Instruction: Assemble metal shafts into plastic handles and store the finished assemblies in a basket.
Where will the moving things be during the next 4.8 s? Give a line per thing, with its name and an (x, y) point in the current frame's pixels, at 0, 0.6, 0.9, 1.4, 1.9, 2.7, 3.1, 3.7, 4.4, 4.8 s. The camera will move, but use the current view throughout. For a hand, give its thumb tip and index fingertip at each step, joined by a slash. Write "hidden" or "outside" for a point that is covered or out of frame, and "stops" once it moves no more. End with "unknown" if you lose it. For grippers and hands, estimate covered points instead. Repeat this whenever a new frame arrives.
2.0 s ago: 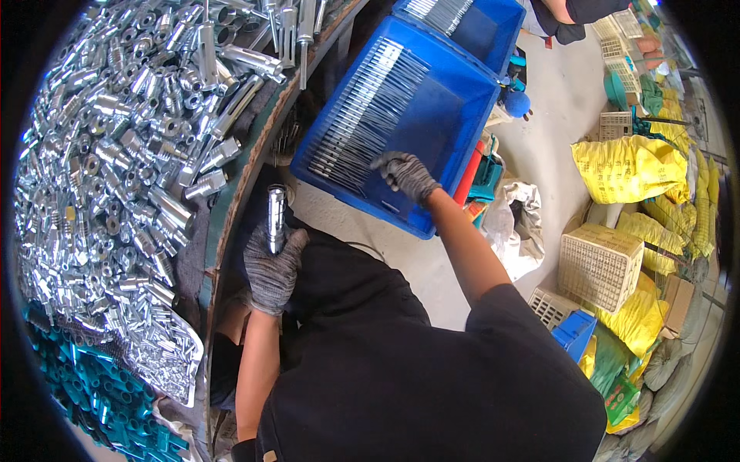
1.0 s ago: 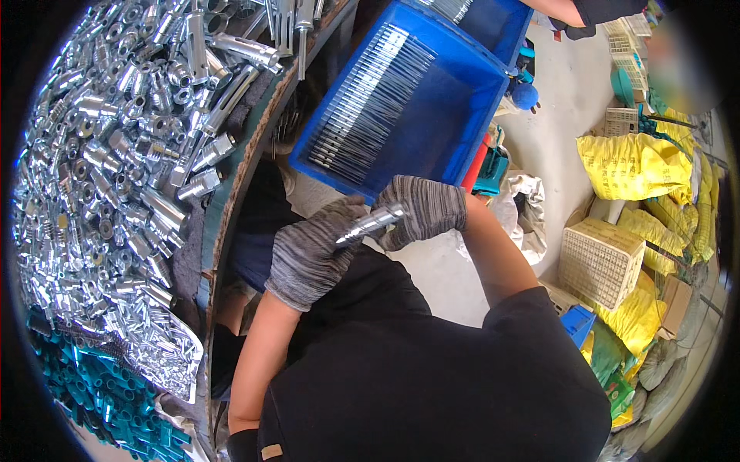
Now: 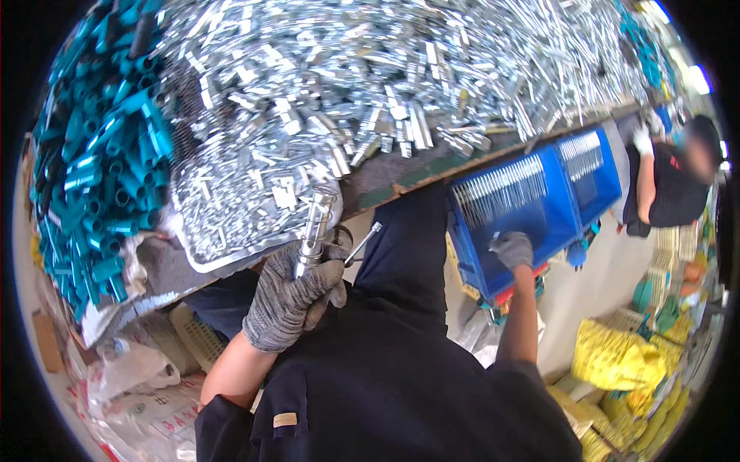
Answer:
cylindrical metal shaft body: (313, 233) (206, 248) (198, 242) (185, 230) (188, 227) (177, 227) (190, 222) (185, 227) (179, 232) (180, 232)
thin metal rod with flat end: (362, 244) (256, 234) (245, 220) (215, 218) (217, 217) hidden hidden (219, 208) (209, 199) (209, 201)
left hand: (337, 263)/(339, 257) (227, 271)/(238, 282) (215, 261)/(229, 261) (203, 245)/(218, 246) (207, 240)/(217, 236) (197, 234)/(209, 241) (207, 239)/(218, 236) (199, 243)/(214, 245) stops
right hand: (496, 242)/(501, 239) (274, 215)/(275, 204) (265, 191)/(272, 175) (287, 145)/(259, 166) (277, 158)/(274, 149) (285, 140)/(288, 131) (261, 187)/(268, 171) (226, 145)/(241, 147) (224, 195)/(225, 181) (226, 200)/(235, 188)

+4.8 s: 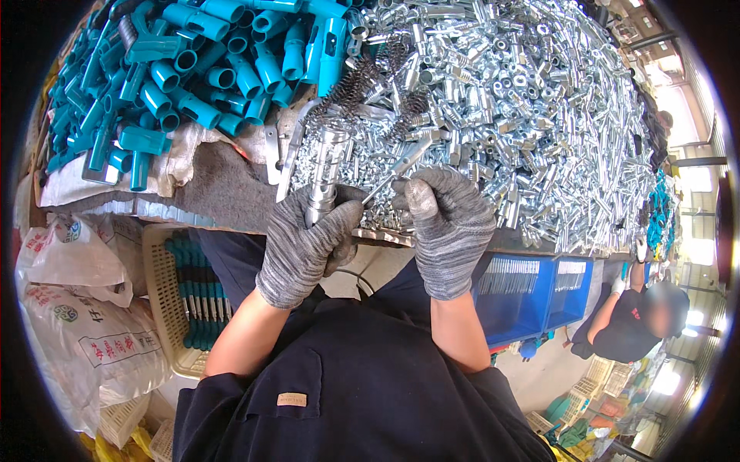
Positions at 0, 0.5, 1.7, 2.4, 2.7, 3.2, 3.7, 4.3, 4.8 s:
cylindrical metal shaft body: (326, 173) (352, 198) (369, 197) (371, 222) (376, 223) (388, 194) (365, 174) (365, 172) (392, 224)
thin metal rod with flat end: (394, 173) (402, 175) (430, 188) (436, 177) (432, 186) (423, 173) hidden hidden hidden
slotted teal plastic tube: (332, 54) (332, 54) (332, 54) (332, 54) (332, 54) (332, 54) (332, 54) (404, 46) (461, 207)
left hand: (355, 205)/(354, 206) (362, 216)/(355, 202) (385, 224)/(371, 223) (363, 203)/(373, 240) (369, 203)/(377, 241) (378, 204)/(374, 219) (356, 182)/(354, 190) (357, 183)/(356, 195) (377, 237)/(368, 236)
right hand: (412, 185)/(416, 178) (406, 192)/(416, 185) (444, 186)/(462, 154) (439, 173)/(431, 167) (437, 184)/(422, 178) (438, 166)/(409, 159) (379, 88)/(393, 62) (372, 38)/(400, 25) (483, 193)/(483, 181)

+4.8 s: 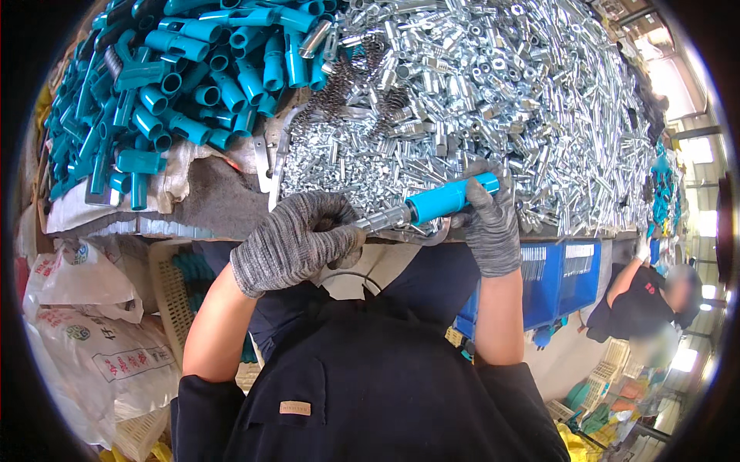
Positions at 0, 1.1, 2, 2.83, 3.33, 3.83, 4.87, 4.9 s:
cylindrical metal shaft body: (379, 221) hidden hidden hidden (421, 243) (406, 259) (419, 268) (417, 268)
slotted teal plastic tube: (451, 199) (391, 219) (371, 174) (405, 169) (453, 173) (398, 178) (412, 183) (412, 184)
left hand: (364, 235)/(357, 235) (384, 229)/(383, 233) (365, 198)/(360, 184) (389, 208)/(384, 184) (344, 184)/(344, 169) (348, 163)/(348, 156) (408, 191)/(392, 182) (409, 191)/(392, 183)
right hand: (471, 183)/(472, 170) (417, 200)/(402, 201) (388, 191)/(393, 182) (411, 179)/(385, 165) (472, 169)/(445, 163) (419, 176)/(386, 184) (440, 189)/(397, 169) (440, 190)/(398, 169)

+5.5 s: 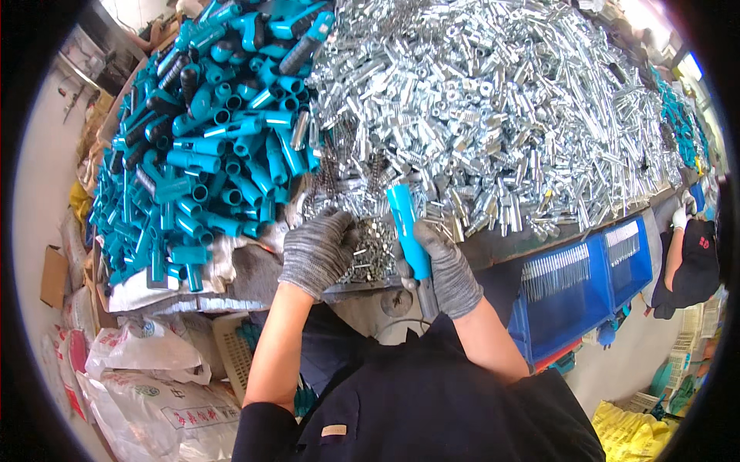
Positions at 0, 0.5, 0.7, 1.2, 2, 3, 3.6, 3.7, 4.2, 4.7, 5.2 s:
cylindrical metal shaft body: (428, 299) (426, 298) (436, 300) (432, 309) (433, 297) (494, 257) (497, 257) (497, 257) (500, 256) (460, 322) (440, 292)
slotted teal plastic tube: (409, 231) (404, 230) (408, 230) (415, 231) (440, 221) (497, 202) (471, 210) (473, 209) (495, 200) (429, 281) (419, 229)
black ribbed grip sleeve: hidden hidden hidden hidden hidden hidden hidden hidden (497, 111) (409, 248) (415, 216)
left hand: (356, 232)/(348, 227) (377, 231)/(372, 226) (392, 237)/(386, 232) (407, 228)/(408, 221) (414, 239)/(402, 224) (452, 50)/(453, 14) outside outside (491, 112)/(492, 97) (410, 251)/(409, 202) (352, 212)/(338, 200)
right hand: (420, 223)/(401, 233) (423, 217)/(391, 225) (431, 217)/(393, 229) (444, 219)/(385, 219) (464, 221)/(424, 218) (514, 207)/(481, 201) (494, 212)/(455, 217) (496, 211)/(455, 218) (515, 202)/(473, 204) (432, 272)/(409, 286) (434, 211)/(394, 226)

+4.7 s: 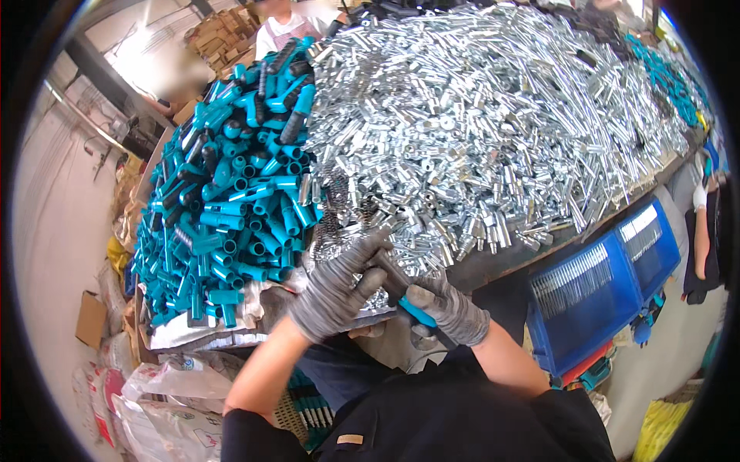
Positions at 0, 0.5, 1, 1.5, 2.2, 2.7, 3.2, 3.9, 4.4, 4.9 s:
cylindrical metal shaft body: (445, 338) (431, 315) (428, 315) (430, 319) (429, 319) (432, 318) (431, 320) hidden hidden hidden
slotted teal plastic tube: (410, 304) (406, 261) (413, 259) (410, 264) (413, 271) (415, 262) (393, 280) (405, 278) (401, 310) (382, 344)
black ribbed grip sleeve: (390, 277) (401, 251) (410, 250) (408, 256) (408, 258) (411, 252) (388, 274) (399, 269) (385, 285) (365, 325)
teal and black pistol handle: (297, 114) (297, 114) (297, 114) (297, 114) (297, 114) (323, 107) (334, 207) (347, 220) (350, 202) (278, 289)
left hand: (389, 279)/(384, 239) (352, 254)/(342, 246) (357, 228)/(347, 224) (338, 191)/(338, 180) (409, 216)/(392, 217) (327, 126)/(309, 112) (326, 205)/(326, 193) (341, 237)/(333, 216) (359, 232)/(344, 152) (259, 275)/(259, 248)
right hand: (409, 295)/(400, 311) (413, 244)/(388, 262) (432, 240)/(392, 263) (430, 247)/(388, 270) (430, 249)/(390, 271) (431, 240)/(392, 265) (397, 276)/(380, 274) (393, 281)/(400, 262) (399, 291)/(386, 312) (386, 310)/(374, 350)

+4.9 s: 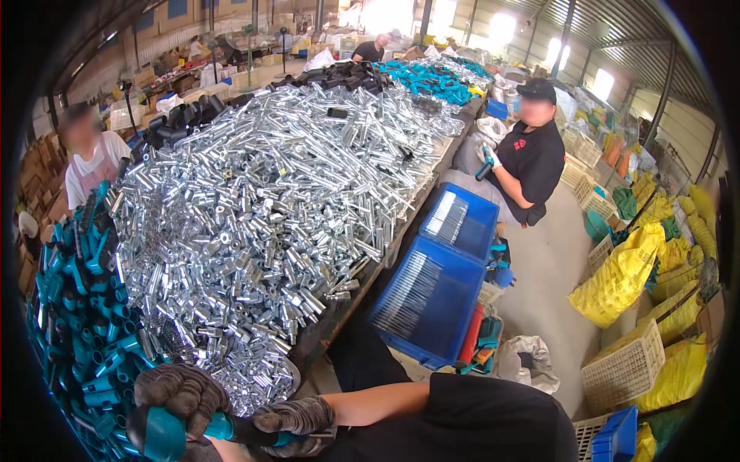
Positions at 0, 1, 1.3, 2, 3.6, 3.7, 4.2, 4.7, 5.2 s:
cylindrical metal shaft body: hidden hidden (308, 411) hidden hidden hidden (307, 426) (317, 380) (281, 358)
slotted teal plastic tube: (275, 438) (255, 384) (266, 401) (274, 429) (281, 410) (277, 442) (268, 399) (304, 330) (325, 344)
black ribbed grip sleeve: (252, 432) (240, 378) (241, 386) (255, 420) (258, 396) (256, 439) (245, 378) (299, 306) (357, 333)
teal and black pistol handle: (168, 430) (154, 348) (159, 343) (162, 392) (179, 372) (165, 418) (167, 345) (261, 241) (410, 328)
left hand: (151, 426)/(137, 404) (160, 337)/(165, 360) (164, 334)/(164, 353) (110, 365)/(127, 338) (134, 336)/(167, 328) (143, 341)/(172, 328) (183, 331)/(181, 319) (209, 312)/(197, 303) (193, 311)/(193, 304)
right hand: (255, 412)/(276, 446) (242, 395)/(238, 367) (245, 391)/(243, 389) (258, 408)/(252, 439) (261, 386)/(253, 406) (262, 427)/(251, 429) (252, 391)/(247, 408) (301, 351)/(284, 354) (306, 351)/(280, 344)

